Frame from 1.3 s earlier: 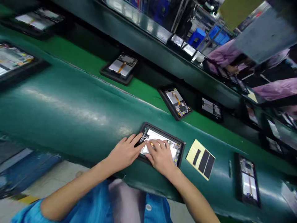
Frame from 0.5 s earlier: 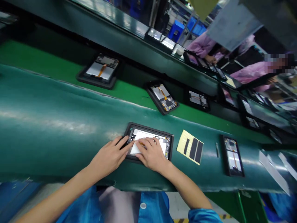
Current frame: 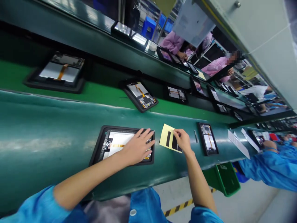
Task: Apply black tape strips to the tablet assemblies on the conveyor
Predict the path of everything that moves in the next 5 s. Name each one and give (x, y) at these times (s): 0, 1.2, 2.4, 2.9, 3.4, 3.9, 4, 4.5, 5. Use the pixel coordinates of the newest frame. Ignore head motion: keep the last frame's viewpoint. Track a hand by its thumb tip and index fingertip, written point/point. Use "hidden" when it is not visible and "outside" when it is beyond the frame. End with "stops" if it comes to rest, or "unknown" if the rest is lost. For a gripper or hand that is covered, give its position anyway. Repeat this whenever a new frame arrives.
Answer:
open tablet assembly in black tray: (123, 147) (123, 147) (118, 149) (118, 150) (118, 149) (106, 101) (108, 89) (100, 85) (100, 85)
open tablet assembly in black tray: (59, 71) (59, 71) (59, 71) (59, 71) (95, 80) (21, 99) (16, 114) (125, 152) (128, 150)
black tape strip: hidden (155, 135) (116, 144) (108, 147) (104, 145) hidden hidden hidden hidden
left hand: (152, 151)/(154, 142) (147, 130)/(151, 126) (109, 160)/(112, 146) (107, 116)/(108, 113) (96, 95)/(100, 93) outside outside (90, 194)/(94, 191) (90, 155)/(94, 148)
right hand: (175, 130)/(173, 133) (155, 135)/(155, 140) (118, 139)/(118, 143) (129, 172)/(130, 160) (129, 167)/(125, 159) (119, 119)/(117, 106) (119, 111)/(124, 96) (143, 127)/(149, 113) (119, 159)/(111, 147)

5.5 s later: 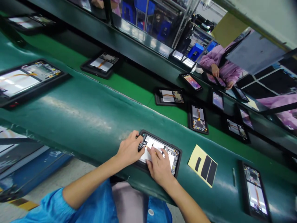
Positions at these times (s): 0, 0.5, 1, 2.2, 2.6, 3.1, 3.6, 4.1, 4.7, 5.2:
open tablet assembly in black tray: (158, 155) (157, 154) (157, 154) (155, 152) (155, 152) (154, 153) (154, 153) (153, 152) (150, 134) (169, 94)
left hand: (143, 146)/(141, 144) (139, 157)/(146, 148) (139, 157)/(145, 148) (138, 156)/(144, 146) (136, 156)/(143, 148) (133, 155)/(139, 149) (138, 158)/(144, 148) (142, 157)/(145, 145) (113, 148)/(118, 140) (127, 119)/(128, 114)
right hand: (149, 160)/(151, 147) (147, 161)/(148, 148) (149, 159)/(146, 146) (149, 158)/(147, 145) (150, 153)/(148, 150) (146, 146)/(144, 148) (147, 145)/(145, 146) (155, 158)/(156, 150) (147, 146)/(148, 145) (153, 140)/(151, 135)

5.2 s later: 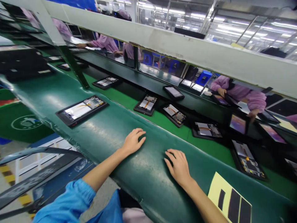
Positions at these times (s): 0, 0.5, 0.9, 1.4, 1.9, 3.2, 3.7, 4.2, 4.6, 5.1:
open tablet assembly in black tray: (147, 104) (150, 104) (154, 116) (180, 173) (179, 177) (177, 177) stops
left hand: (143, 137)/(145, 133) (154, 116)/(152, 114) (142, 124)/(140, 124) (149, 182)/(148, 189) (158, 167)/(156, 169) (156, 177)/(162, 172) (156, 178)/(161, 172) (158, 180)/(162, 171) (157, 180)/(162, 171) (156, 178)/(163, 171)
right hand: (166, 159)/(165, 154) (191, 210)/(187, 202) (191, 203)/(187, 197) (182, 195)/(178, 188) (162, 183)/(165, 171) (162, 185)/(163, 171) (159, 186)/(161, 175) (163, 184)/(162, 171) (166, 182)/(163, 170) (187, 187)/(182, 177)

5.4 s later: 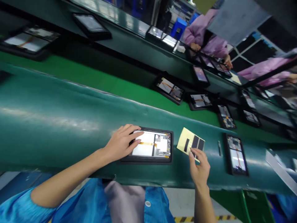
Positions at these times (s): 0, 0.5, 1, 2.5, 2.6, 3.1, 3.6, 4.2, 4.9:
open tablet assembly in black tray: (148, 145) (146, 144) (146, 144) (146, 144) (146, 144) (146, 145) (146, 144) (144, 145) (152, 113)
black tape strip: (187, 142) (187, 142) (187, 141) (152, 138) (146, 134) (131, 145) (130, 144) (131, 143) hidden
black tape strip: hidden hidden hidden (173, 135) (168, 135) hidden hidden (147, 136) (210, 154)
left hand: (138, 139)/(143, 134) (183, 154)/(188, 145) (183, 153)/(187, 144) (160, 138)/(157, 144) (151, 136)/(152, 140) (120, 150)/(127, 145) (129, 155)/(134, 145) (132, 153)/(135, 139) (134, 130)/(133, 129)
right hand: (190, 153)/(190, 149) (191, 140)/(190, 139) (190, 138)/(189, 140) (177, 134)/(177, 137) (171, 135)/(171, 139) (135, 145)/(135, 146) (137, 139)/(137, 141) (150, 135)/(150, 137) (211, 158)/(210, 156)

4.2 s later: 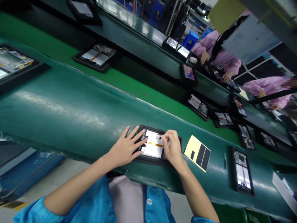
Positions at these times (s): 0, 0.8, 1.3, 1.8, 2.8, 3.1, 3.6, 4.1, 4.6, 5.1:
open tablet assembly in black tray: (157, 146) (170, 117) (180, 102) stops
open tablet assembly in black tray: (242, 170) (242, 170) (244, 169) (252, 165) (145, 130) (149, 137) (162, 146) stops
black tape strip: (160, 138) (217, 165) hidden hidden (178, 117) (182, 132) (151, 137) stops
left hand: (143, 152)/(148, 139) (147, 131)/(146, 129) unknown
right hand: (164, 137)/(162, 139) (219, 169)/(217, 167) (236, 182)/(243, 181) (259, 177)/(262, 170) (168, 129)/(176, 116) (172, 143)/(182, 132) (152, 150)/(152, 138) (152, 150)/(150, 138) stops

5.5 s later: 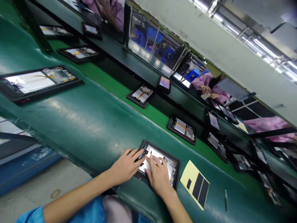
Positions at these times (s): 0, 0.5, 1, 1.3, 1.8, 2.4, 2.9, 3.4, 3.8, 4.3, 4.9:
black tape strip: (151, 152) (150, 151) (151, 151) (153, 151) (155, 154) (146, 155) (147, 153) (148, 156) stops
left hand: (139, 165)/(146, 159) (136, 164)/(144, 158) (136, 163)/(143, 157) (136, 164)/(143, 157) (135, 164)/(144, 159) (133, 166)/(139, 161) (137, 165)/(145, 158) (135, 162)/(141, 158) (135, 164)/(141, 160) (137, 165)/(144, 158) (155, 129)/(155, 127)
right hand: (148, 168)/(147, 155) (147, 167)/(145, 154) (145, 168)/(145, 156) (148, 166)/(147, 153) (154, 160)/(152, 156) (147, 154)/(146, 156) (150, 152)/(148, 153) (150, 157)/(149, 159) (146, 155)/(146, 158) (148, 153)/(148, 152) (151, 187)/(154, 179)

